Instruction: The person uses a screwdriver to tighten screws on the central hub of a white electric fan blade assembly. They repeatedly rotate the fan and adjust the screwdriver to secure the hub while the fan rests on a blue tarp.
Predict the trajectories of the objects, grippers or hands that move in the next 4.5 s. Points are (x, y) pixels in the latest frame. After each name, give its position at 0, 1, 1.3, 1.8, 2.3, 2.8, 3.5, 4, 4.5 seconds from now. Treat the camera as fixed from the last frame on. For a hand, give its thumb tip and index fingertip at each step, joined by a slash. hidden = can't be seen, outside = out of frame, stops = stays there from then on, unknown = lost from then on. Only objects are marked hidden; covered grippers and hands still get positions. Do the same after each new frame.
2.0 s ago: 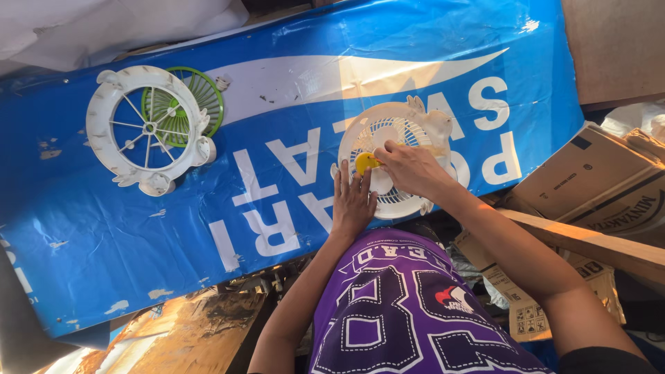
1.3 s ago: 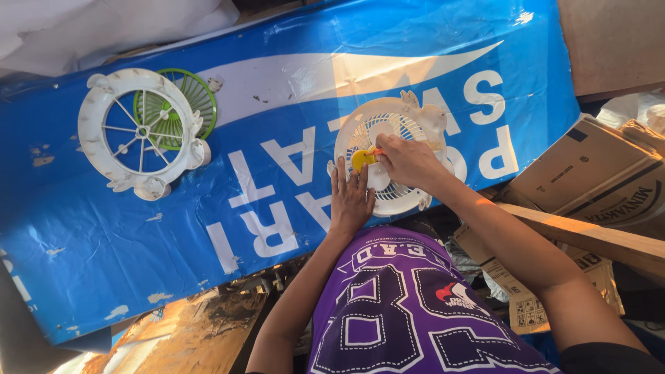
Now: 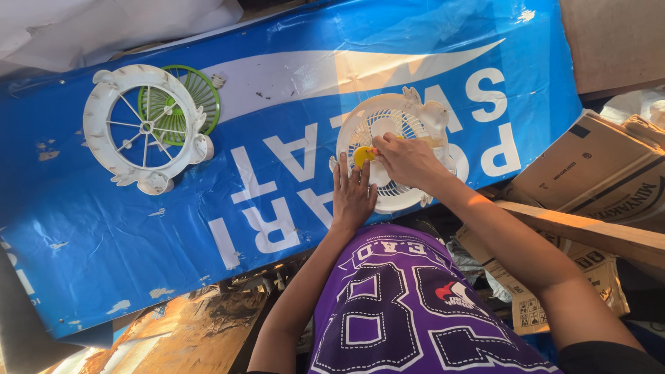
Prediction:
orange-handled screwdriver: (375, 152) (380, 152) (383, 155) (397, 162) (388, 164) (387, 169) (419, 166) (415, 173) (409, 180)
left hand: (374, 186)/(365, 160) (372, 186)/(364, 160) (371, 185)/(367, 159) outside (273, 102)/(266, 94) (284, 103)/(280, 103) (333, 157)/(332, 153) (372, 192)/(376, 186) (380, 199)/(380, 189)
right hand: (376, 154)/(381, 148) (379, 153)/(388, 150) (385, 159)/(389, 151) (401, 168)/(402, 159) (399, 179)/(398, 174) (396, 183)/(395, 178) (413, 189)/(406, 181) (399, 187)/(390, 187) (390, 193)/(386, 190)

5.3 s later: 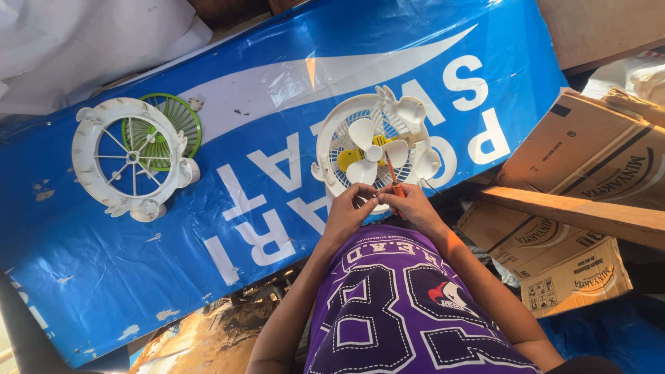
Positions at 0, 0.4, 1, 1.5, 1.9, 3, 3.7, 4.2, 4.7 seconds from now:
orange-handled screwdriver: (394, 179) (392, 179) (335, 179) (281, 164) (287, 160) (276, 183) stops
small metal screw: (375, 195) hidden hidden hidden hidden hidden hidden (371, 162) (289, 148)
left hand: (376, 201)/(375, 194) (372, 192)/(374, 185) (323, 160)/(338, 161) (282, 169)/(280, 163) (287, 170)/(282, 159) (340, 193)/(321, 178) (338, 175)/(321, 151) (358, 176)/(350, 160) (282, 150)/(278, 148)
right hand: (381, 197)/(379, 197) (382, 199)/(380, 200) (373, 221)/(372, 220) (430, 171)/(428, 170) (433, 171)/(431, 169) (434, 142)/(435, 140) (438, 157)/(431, 155) (381, 166)/(374, 162) (296, 148)/(296, 149)

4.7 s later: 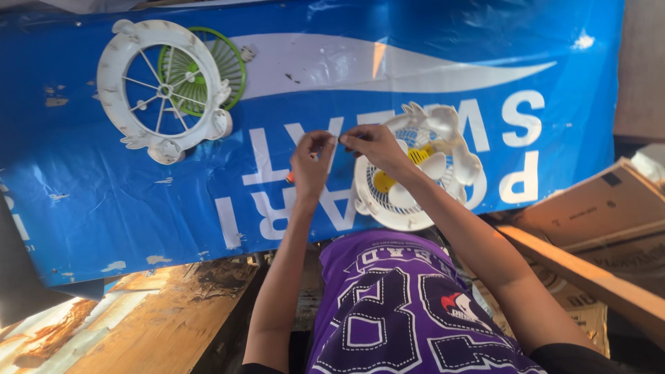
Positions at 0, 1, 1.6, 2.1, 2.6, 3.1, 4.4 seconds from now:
left hand: (333, 140)/(329, 136) (285, 113)/(280, 101) (359, 164)/(362, 153) (424, 187)/(426, 162) (427, 195)/(428, 165) (403, 197)/(416, 164) (402, 197)/(415, 163)
right hand: (346, 141)/(343, 142) (314, 90)/(318, 91) (458, 144)/(397, 145) (593, 284)/(541, 240) (492, 185)/(484, 178) (453, 176)/(454, 167) (440, 162)/(443, 158)

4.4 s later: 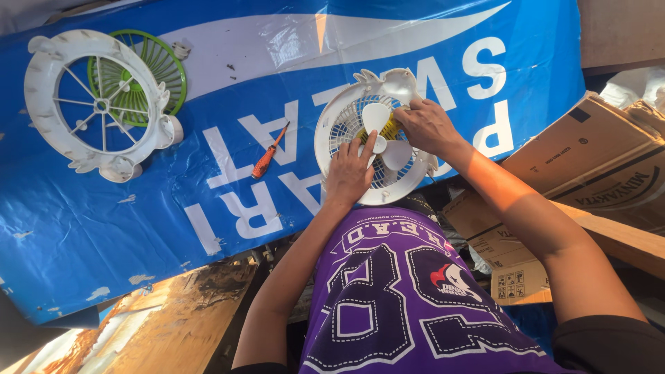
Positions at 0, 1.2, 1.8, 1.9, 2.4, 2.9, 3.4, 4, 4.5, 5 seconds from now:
orange-handled screwdriver: (269, 155) (269, 155) (286, 141) (310, 144) (413, 151) (438, 131) (429, 120) (429, 119) (418, 120) (415, 116)
left hand: (369, 169)/(374, 131) (342, 163)/(336, 137) (293, 144)/(281, 126) (313, 144)/(302, 129) (395, 161)/(390, 146) (391, 162)/(390, 138) stops
right hand: (401, 125)/(403, 120) (435, 127)/(434, 119) (390, 183)/(387, 172) (382, 187)/(379, 169) (428, 161)/(427, 149) (443, 140)/(448, 124) (429, 127)/(434, 110) (425, 126)/(429, 111) (418, 129)/(415, 101) (413, 126)/(411, 113)

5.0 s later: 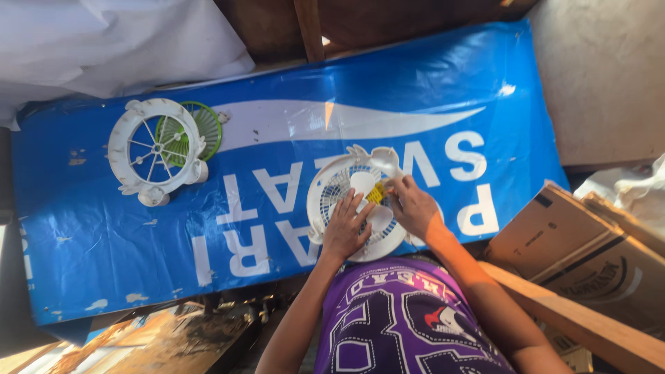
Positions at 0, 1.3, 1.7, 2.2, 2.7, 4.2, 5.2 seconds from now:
right hand: (389, 196)/(388, 186) (387, 192)/(389, 185) (387, 200)/(388, 192) (388, 196)/(395, 191) (386, 192)/(393, 186) (385, 192)/(397, 188) (396, 185)/(406, 181)

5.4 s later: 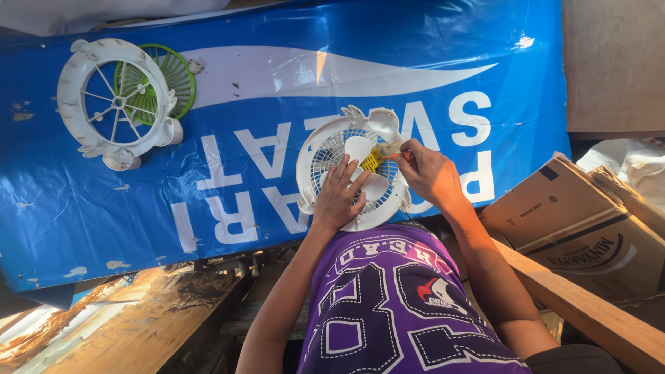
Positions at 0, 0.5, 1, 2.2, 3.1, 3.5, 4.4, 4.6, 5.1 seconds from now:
right hand: (395, 158)/(405, 155) (392, 159)/(401, 155) (390, 161)/(395, 154) (390, 168)/(398, 162) (394, 169)/(401, 166) (392, 170)/(398, 167) (389, 171)/(397, 159) (387, 168)/(396, 168) (393, 171)/(401, 168)

